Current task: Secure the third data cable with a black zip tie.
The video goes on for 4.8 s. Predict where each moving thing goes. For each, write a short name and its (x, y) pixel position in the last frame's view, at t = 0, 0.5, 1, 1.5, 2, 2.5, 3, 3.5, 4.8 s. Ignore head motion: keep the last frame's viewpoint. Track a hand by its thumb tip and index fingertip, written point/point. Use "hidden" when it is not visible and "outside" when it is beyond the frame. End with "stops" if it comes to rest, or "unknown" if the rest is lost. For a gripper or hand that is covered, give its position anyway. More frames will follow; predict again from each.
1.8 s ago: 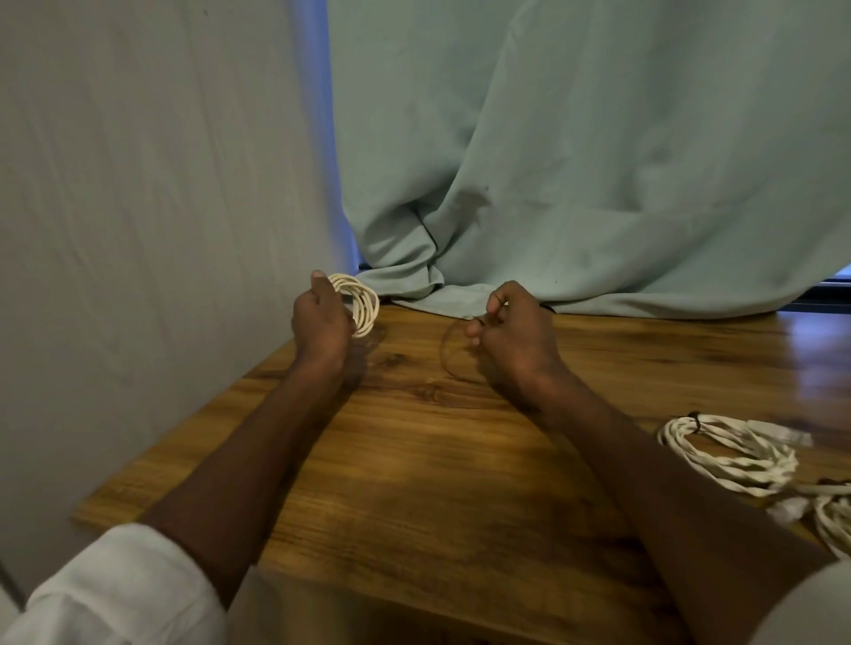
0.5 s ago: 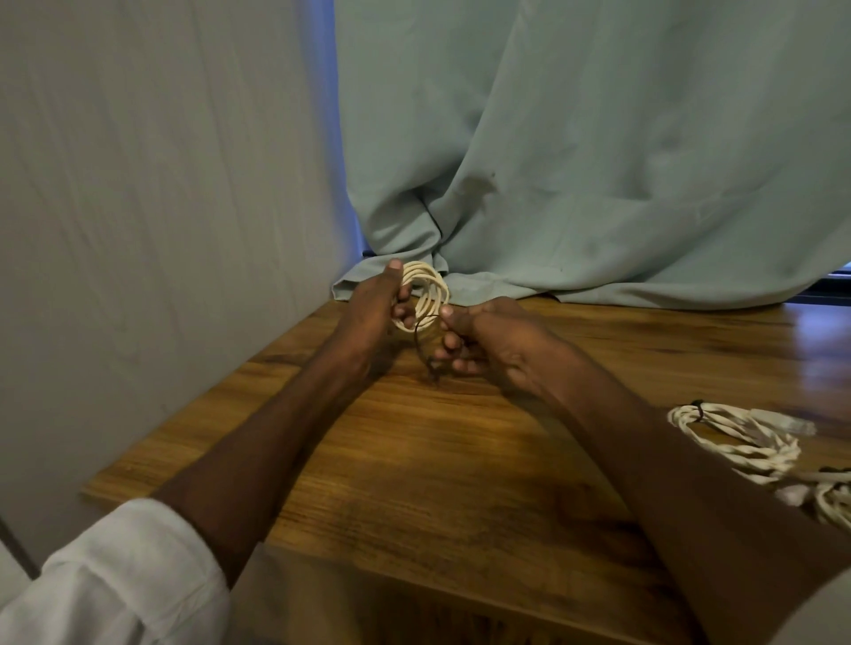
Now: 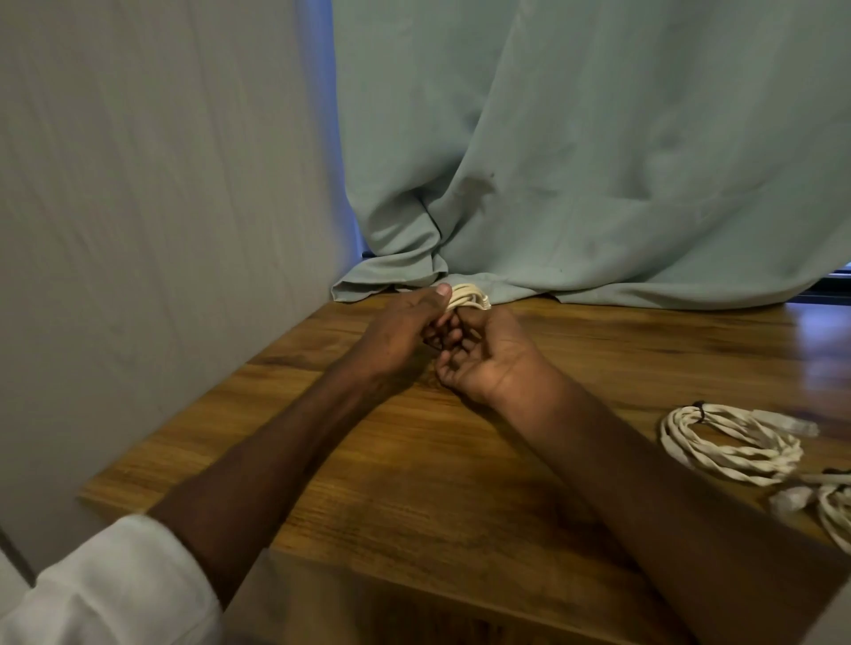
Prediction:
coiled white data cable: (464, 299) (453, 300) (447, 295) (378, 304) (385, 319) (395, 320) (401, 330) (423, 342) (424, 351)
black zip tie: (444, 323) (447, 280) (420, 256) (366, 289) (384, 298) (403, 294) (419, 318) (462, 340) (455, 310)
left hand: (445, 289)/(456, 320) (443, 267)/(460, 312) (434, 266)/(442, 264) (361, 270)/(370, 268) (378, 283)/(380, 283) (390, 283)/(395, 285) (398, 290)/(406, 291) (431, 295)/(445, 299) (445, 309)/(452, 320)
right hand: (446, 316)/(444, 313) (441, 314)/(439, 310) (434, 321)/(428, 305) (423, 309)/(404, 298) (418, 300)/(415, 291) (440, 266)/(440, 264) (428, 281)/(431, 283) (467, 271)/(466, 273) (455, 307)/(448, 297)

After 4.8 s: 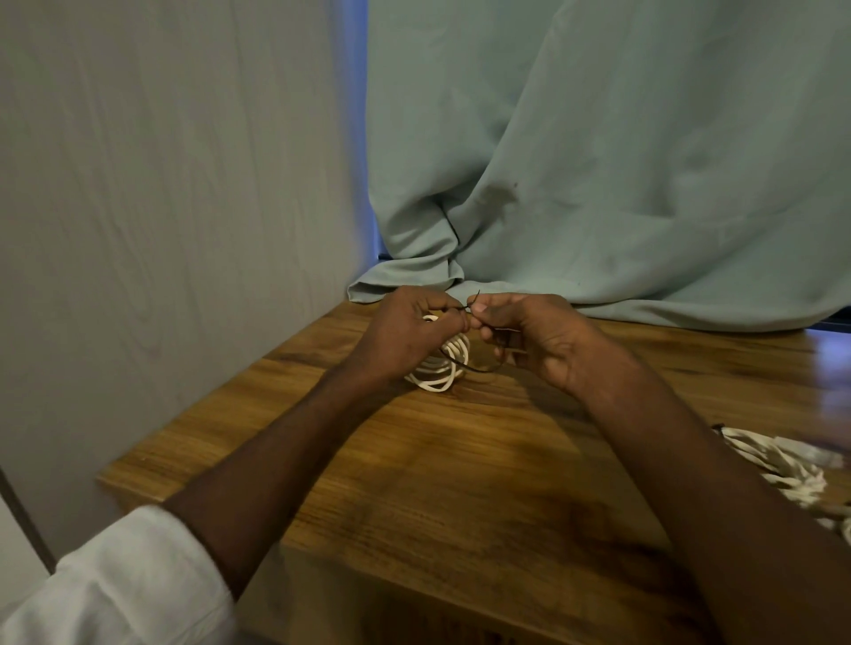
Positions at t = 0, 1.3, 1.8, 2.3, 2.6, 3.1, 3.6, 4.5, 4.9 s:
coiled white data cable: (440, 356) (430, 331) (456, 331) (454, 335) (450, 329) (437, 311) (436, 316) (474, 338) (476, 341)
black zip tie: (473, 317) (433, 299) (471, 300) (472, 306) (463, 299) (435, 281) (442, 289) (489, 310) (482, 308)
left hand: (464, 315)/(470, 327) (430, 270)/(430, 299) (454, 275)/(447, 300) (447, 283)/(457, 296) (447, 285)/(449, 292) (418, 270)/(429, 275) (427, 274)/(431, 280) (482, 305)/(483, 300) (466, 320)/(489, 293)
right hand: (474, 314)/(467, 304) (494, 286)/(486, 293) (501, 296)/(499, 301) (495, 286)/(496, 297) (476, 293)/(481, 306) (454, 308)/(453, 299) (456, 308)/(458, 299) (501, 304)/(494, 303) (482, 331)/(475, 320)

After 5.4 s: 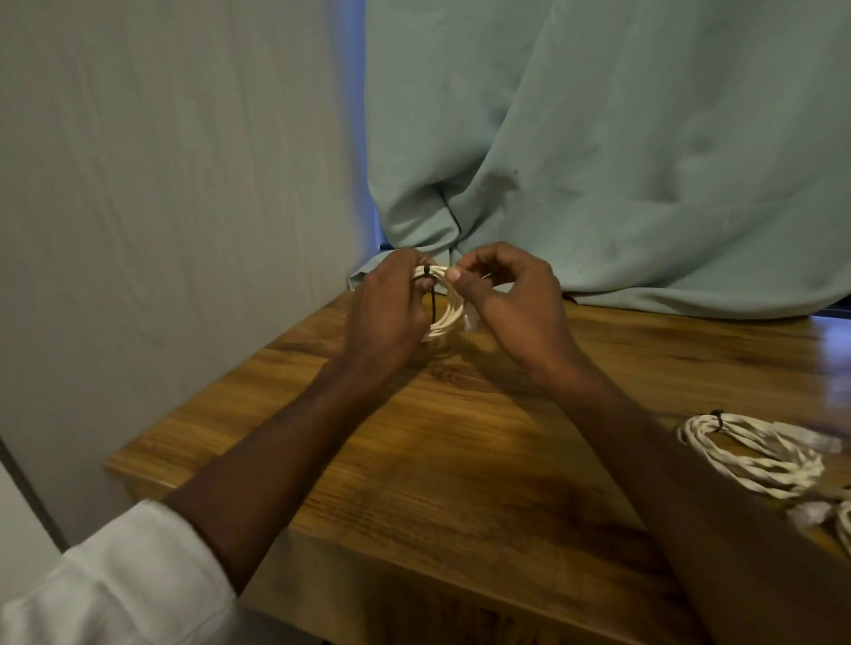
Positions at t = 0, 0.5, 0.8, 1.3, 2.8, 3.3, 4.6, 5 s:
coiled white data cable: (440, 303) (442, 321) (435, 311) (424, 334) (468, 338) (436, 320) (461, 342) (472, 342)
black zip tie: (429, 281) (445, 290) (448, 279) (438, 327) (478, 309) (435, 288) (469, 304) (480, 311)
left hand: (421, 277)/(429, 271) (445, 306)/(445, 292) (444, 288)/(447, 292) (431, 310)/(444, 305) (467, 311)/(484, 296) (434, 298)/(441, 286) (458, 296)/(465, 324) (475, 323)/(480, 299)
right hand: (456, 270)/(463, 265) (464, 306)/(460, 290) (463, 298)/(454, 290) (441, 336)/(426, 307) (480, 319)/(471, 311) (451, 305)/(452, 283) (468, 286)/(464, 286) (489, 311)/(477, 302)

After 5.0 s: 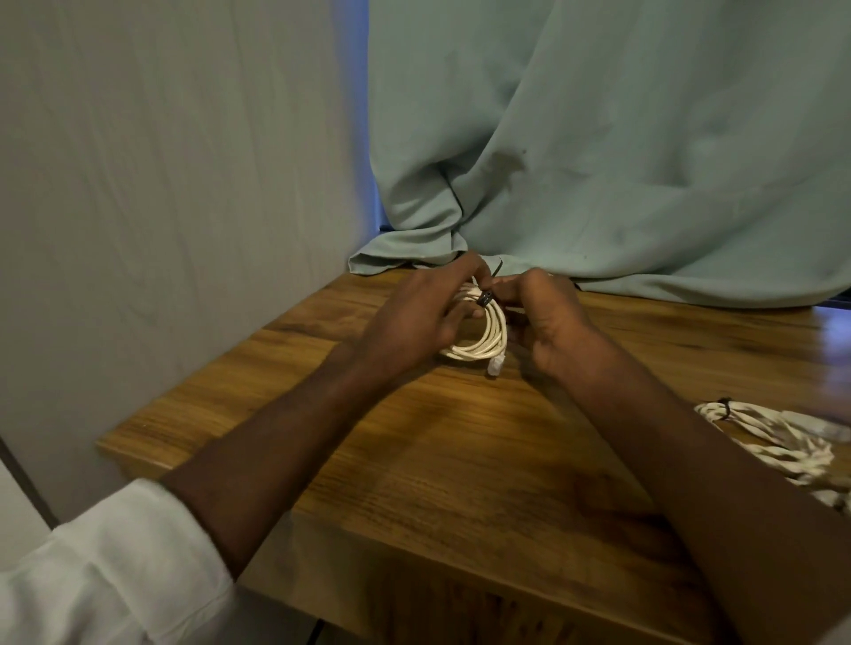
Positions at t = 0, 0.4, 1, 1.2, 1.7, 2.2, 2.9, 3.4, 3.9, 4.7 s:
coiled white data cable: (476, 326) (481, 324) (453, 313) (452, 316) (447, 315) (455, 315) stops
black zip tie: (485, 294) (483, 291) (443, 282) (448, 289) (449, 287) (460, 285) (464, 274) (458, 276) (461, 277) (465, 278)
left hand: (480, 307)/(486, 281) (471, 306)/(487, 276) (446, 285)/(442, 289) (445, 281)/(452, 295) (442, 287)/(457, 296) (460, 292)/(469, 295) (458, 287)/(461, 280) stops
right hand: (494, 295)/(483, 285) (489, 294)/(480, 293) (460, 293)/(455, 285) (459, 294)/(453, 283) (458, 288)/(451, 279) (467, 272)/(463, 258) (477, 264)/(480, 242) (472, 278)/(475, 269) (477, 275)/(477, 262) (475, 285)/(474, 282)

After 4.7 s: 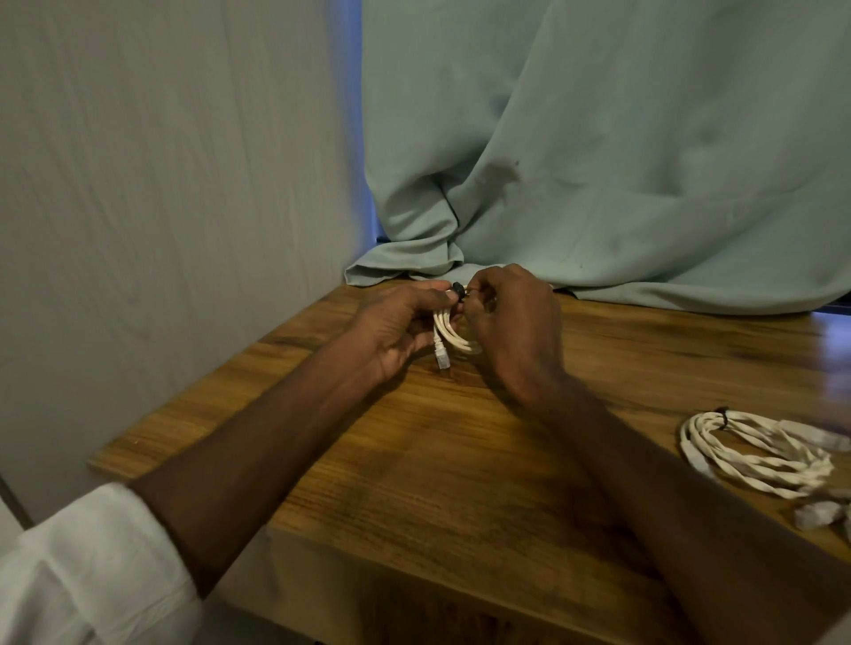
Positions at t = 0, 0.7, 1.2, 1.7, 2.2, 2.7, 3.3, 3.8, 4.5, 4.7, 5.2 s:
right hand: (469, 296)/(468, 293) (473, 288)/(468, 277) (483, 290)/(478, 275) (485, 288)/(481, 276) (482, 285)/(478, 284) (480, 284)/(478, 286) (480, 284)/(478, 268) (477, 283)/(478, 270) (480, 290)/(479, 290) (476, 290)/(479, 295) (481, 284)/(477, 281)

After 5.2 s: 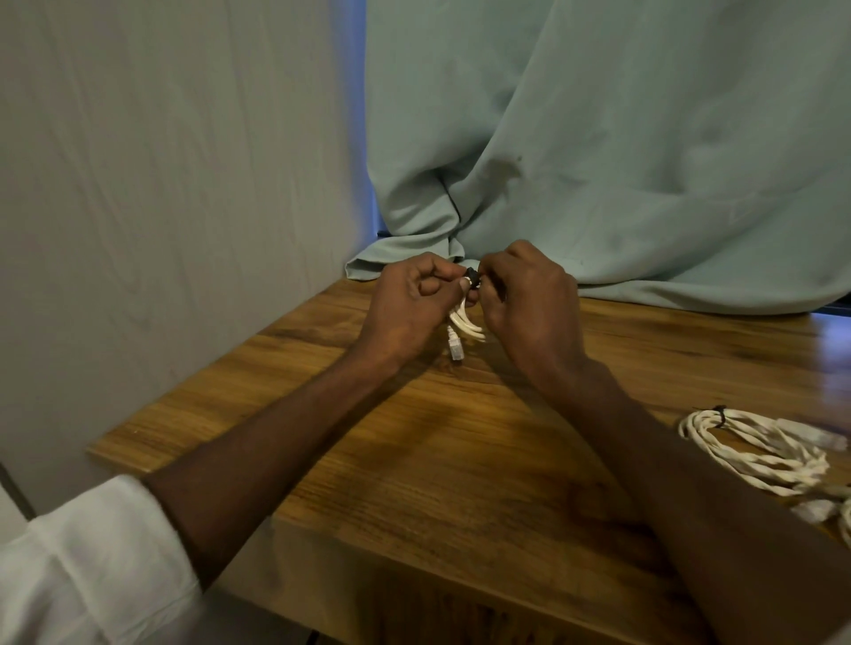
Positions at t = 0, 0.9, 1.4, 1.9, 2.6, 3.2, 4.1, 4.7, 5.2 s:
right hand: (482, 279)/(478, 276) (479, 288)/(474, 246) (481, 278)/(490, 260) (479, 279)/(486, 272) (480, 286)/(477, 272) (481, 291)/(474, 271) (482, 293)/(484, 280) (484, 291)/(481, 277) (477, 289)/(477, 275)

